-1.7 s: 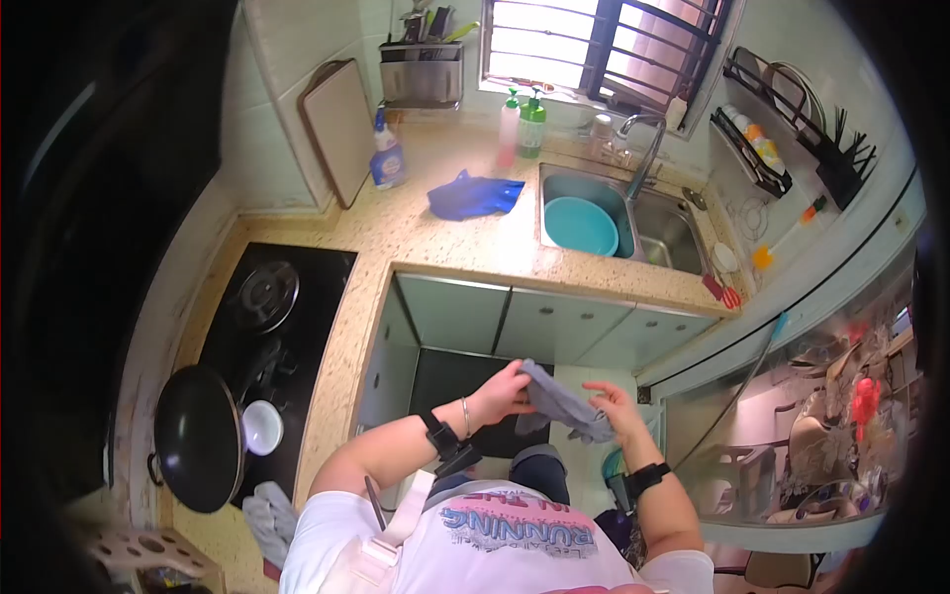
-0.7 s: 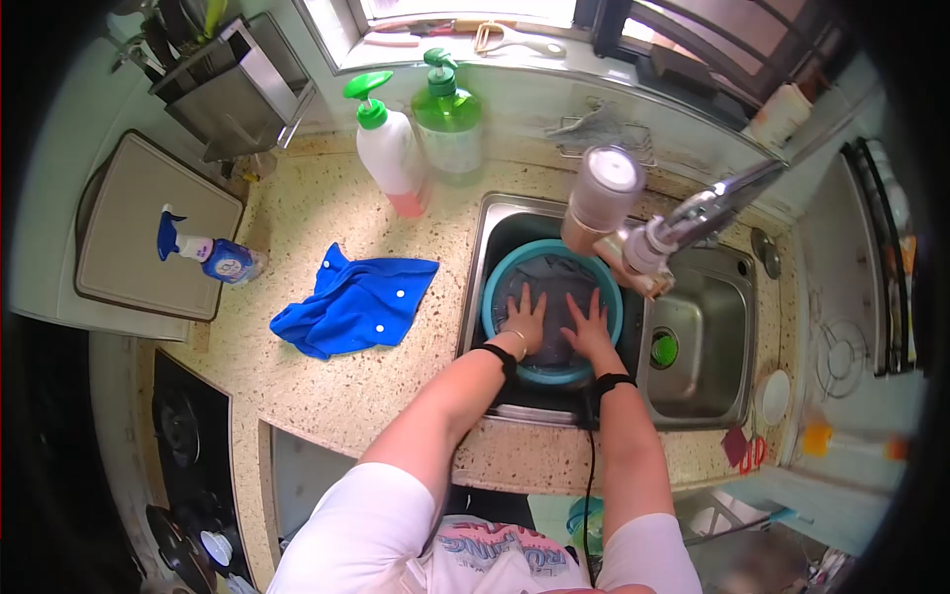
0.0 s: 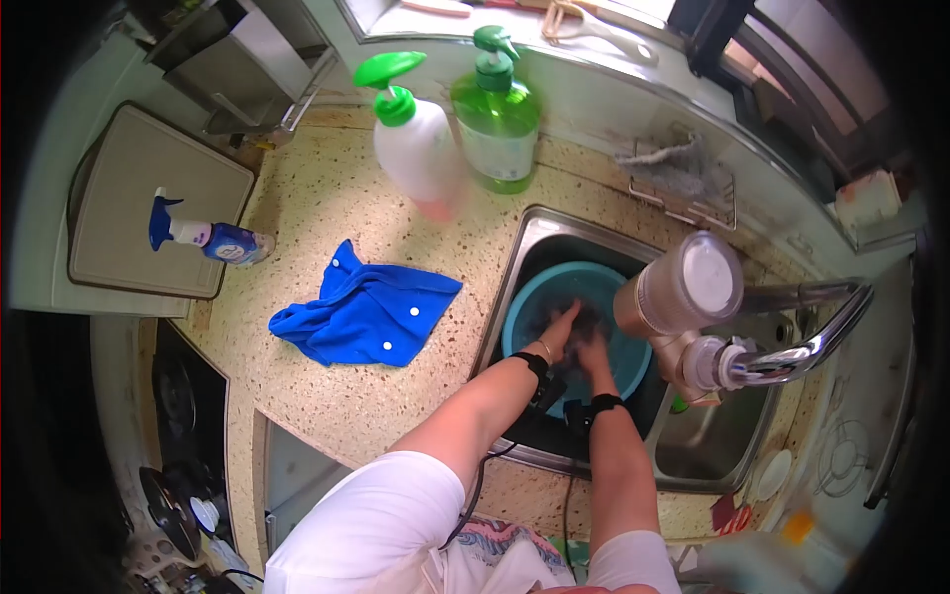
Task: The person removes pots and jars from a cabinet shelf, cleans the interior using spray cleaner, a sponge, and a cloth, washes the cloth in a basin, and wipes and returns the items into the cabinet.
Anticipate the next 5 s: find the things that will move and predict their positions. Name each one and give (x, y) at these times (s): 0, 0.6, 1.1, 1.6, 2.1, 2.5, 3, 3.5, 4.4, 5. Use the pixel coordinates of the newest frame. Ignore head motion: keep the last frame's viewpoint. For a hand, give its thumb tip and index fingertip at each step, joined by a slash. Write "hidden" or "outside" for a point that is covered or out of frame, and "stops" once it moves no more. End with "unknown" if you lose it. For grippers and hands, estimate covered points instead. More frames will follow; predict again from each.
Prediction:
grey cloth: (572, 324) (584, 335) (570, 338) (585, 342) (573, 337) (560, 333) (565, 325) (559, 338) (567, 328) (570, 330)
left hand: (573, 303)/(581, 308) (579, 344)/(580, 328) (546, 299)/(581, 324) (581, 332)/(574, 327) (566, 327)/(546, 324) (559, 305)/(583, 319) (563, 346)/(552, 316) (544, 303)/(573, 321) (558, 339)/(548, 322) (550, 351)/(551, 337)
right hand: (572, 338)/(580, 328) (593, 340)/(601, 318) (569, 325)/(575, 316) (591, 317)/(598, 314) (580, 335)/(582, 311) (558, 337)/(557, 335) (577, 344)/(576, 313) (557, 325)/(557, 316) (576, 348)/(569, 323) (580, 371)/(577, 342)

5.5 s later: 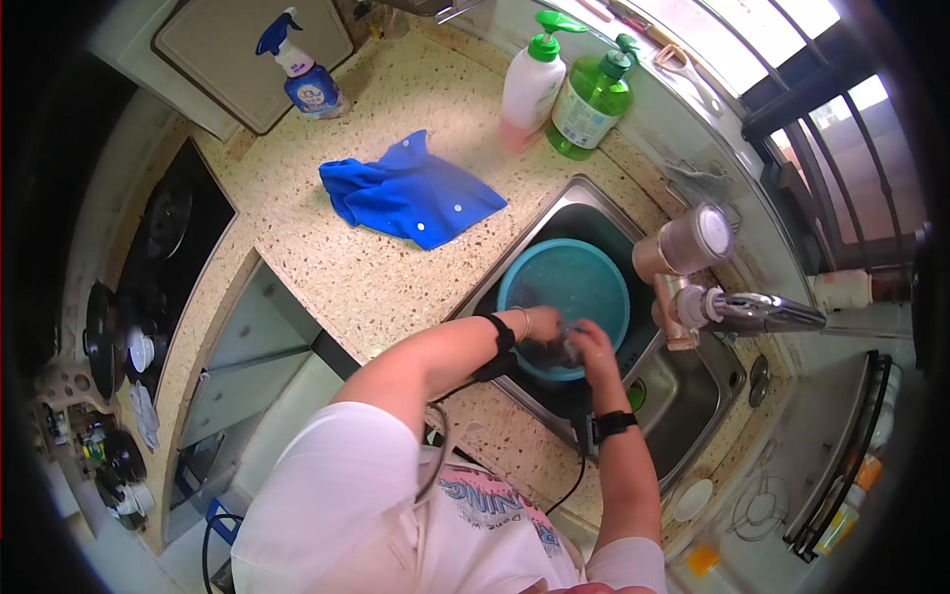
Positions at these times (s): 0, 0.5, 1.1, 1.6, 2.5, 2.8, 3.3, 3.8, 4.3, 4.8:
grey cloth: (561, 347) (563, 338) (556, 362) (563, 356) (581, 382) (559, 349) (580, 362) (237, 452) (201, 544) (206, 572)
left hand: (550, 345)/(549, 340) (565, 309)/(567, 319) (572, 382)/(579, 376) (576, 374)/(574, 368) (593, 412)/(576, 405) (577, 361)/(575, 355) (565, 392)/(556, 357) (248, 505)/(220, 470) (205, 558)/(208, 554) (205, 592)/(209, 588)
right hand: (572, 331)/(566, 326) (601, 319)/(590, 312) (555, 346)/(554, 316) (557, 331)/(550, 322) (579, 344)/(568, 326) (549, 319)/(535, 312) (596, 356)/(582, 337) (248, 438)/(273, 421) (192, 535)/(196, 522) (186, 550)/(187, 544)

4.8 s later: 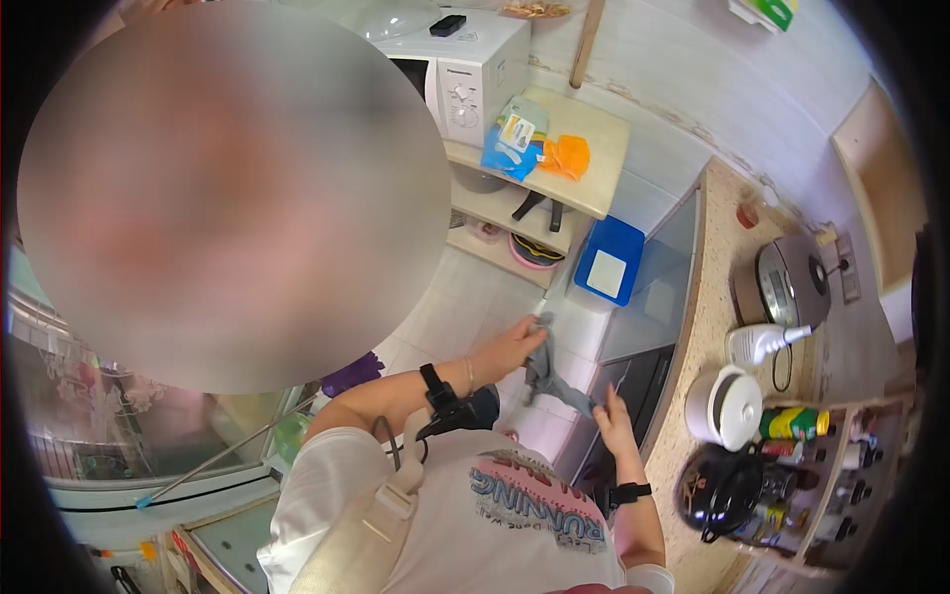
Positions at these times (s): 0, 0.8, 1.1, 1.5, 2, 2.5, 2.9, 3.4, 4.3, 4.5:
grey cloth: (551, 379) (736, 211) (802, 156) (850, 164) (865, 191) (875, 208) (896, 302) (882, 259) (855, 219) (877, 194)
left hand: (547, 335)/(548, 325) (743, 203)/(756, 213) (806, 181)/(809, 187) (860, 183)/(857, 183) (872, 198)/(872, 198) (881, 217)/(882, 215) (900, 310)/(901, 321) (878, 272)/(882, 285) (840, 194)/(849, 201) (846, 143)/(853, 146)
right hand: (600, 406)/(608, 387) (751, 240)/(772, 211) (813, 275)/(843, 261) (860, 307)/(879, 302) (875, 335)/(886, 342) (864, 349)/(873, 352) (857, 371)/(866, 373) (859, 351)/(865, 364) (873, 233)/(864, 232) (897, 187)/(892, 186)

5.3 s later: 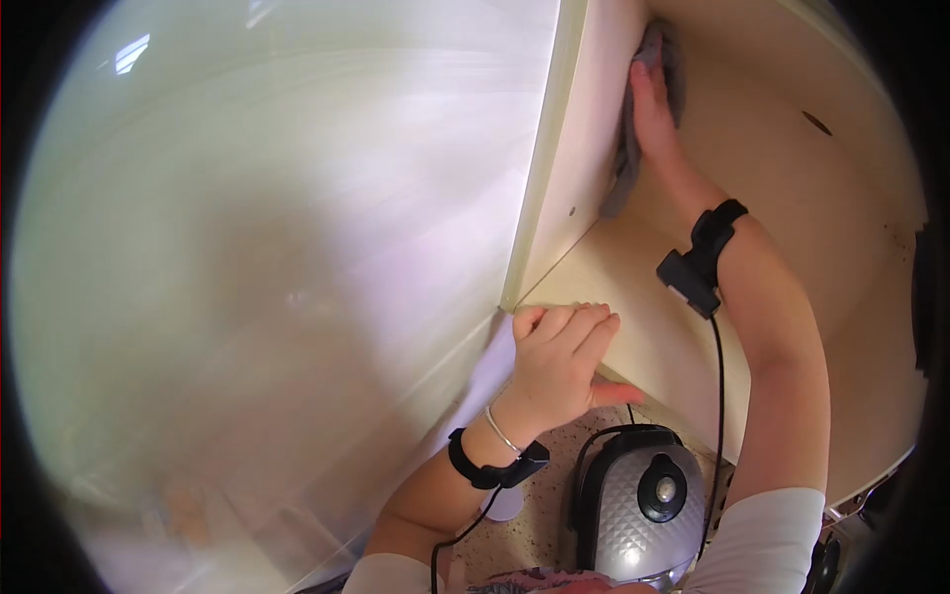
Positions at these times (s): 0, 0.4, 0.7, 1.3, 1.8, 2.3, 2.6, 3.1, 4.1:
grey cloth: (650, 101) (648, 161) (616, 238) (760, 132) (753, 193) (762, 173) (841, 206) (863, 304) (806, 474)
left hand: (644, 397)/(614, 320) (648, 397)/(614, 321) (647, 396)/(616, 324) (644, 395)/(613, 323) (647, 382)/(611, 324) (645, 374)/(613, 324) (646, 376)/(617, 325) (644, 382)/(619, 328) (627, 381)/(625, 335)
right hand: (634, 63)/(649, 41) (627, 132)/(639, 129) (587, 226)/(603, 218) (732, 153)/(728, 108) (748, 231)/(748, 198) (748, 213)/(746, 172) (829, 221)/(831, 189) (853, 330)/(855, 322) (791, 486)/(794, 459)

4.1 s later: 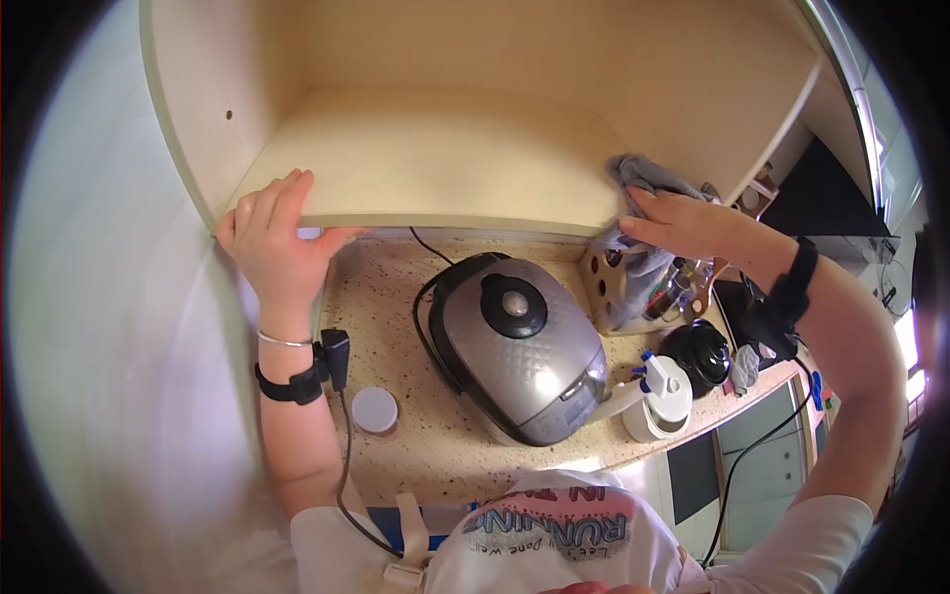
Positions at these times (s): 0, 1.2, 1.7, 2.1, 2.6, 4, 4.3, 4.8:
grey cloth: (650, 208) (334, 73) (256, 176) (385, 279) (323, 218) (579, 289) (411, 301) (563, 302)
left hand: (354, 219)/(312, 177) (334, 200)/(289, 178) (201, 334)/(214, 268) (338, 358)/(384, 275) (251, 207)/(282, 167) (616, 217)/(604, 201) (438, 218)/(419, 206) (543, 270)/(530, 217)
right hand: (639, 226)/(625, 202) (310, 95)/(311, 94) (263, 229)/(251, 234) (442, 385)/(374, 407) (745, 270)/(754, 234) (713, 190)/(703, 168) (715, 186)/(708, 174) (685, 344)/(617, 216)

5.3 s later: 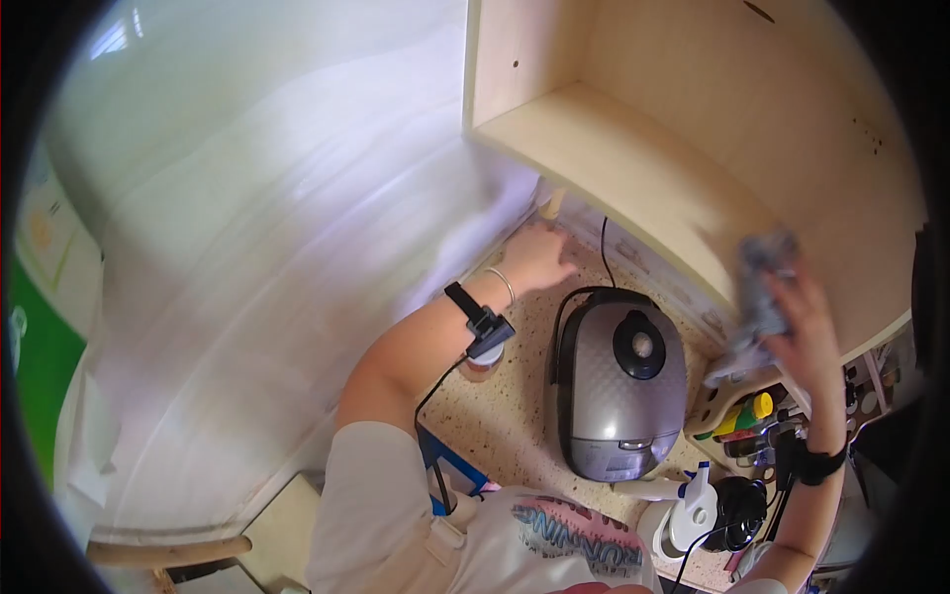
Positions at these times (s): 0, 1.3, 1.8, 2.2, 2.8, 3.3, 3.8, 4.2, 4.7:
grey cloth: (762, 297) (546, 126) (689, 221) (786, 308) (793, 304) (793, 301) (804, 318) (665, 182) (775, 272)
clear spray bottle with yellow top: (551, 205) hidden (519, 275) (640, 40) (612, 45) (605, 42) stops
left hand: (573, 271)/(566, 244) (578, 215)/(574, 188) (537, 262)/(531, 193) (663, 24)/outside (638, 12)/outside (604, 38)/outside (815, 297)/(803, 258) (678, 205)/(646, 161) (772, 278)/(769, 277)
right hand: (775, 327)/(790, 261) (533, 147)/(519, 125) (683, 284)/(671, 213) (759, 361)/(776, 301) (765, 358)/(783, 302) (767, 354)/(783, 299) (759, 371)/(783, 316) (831, 468)/(851, 446) (819, 493)/(832, 478)

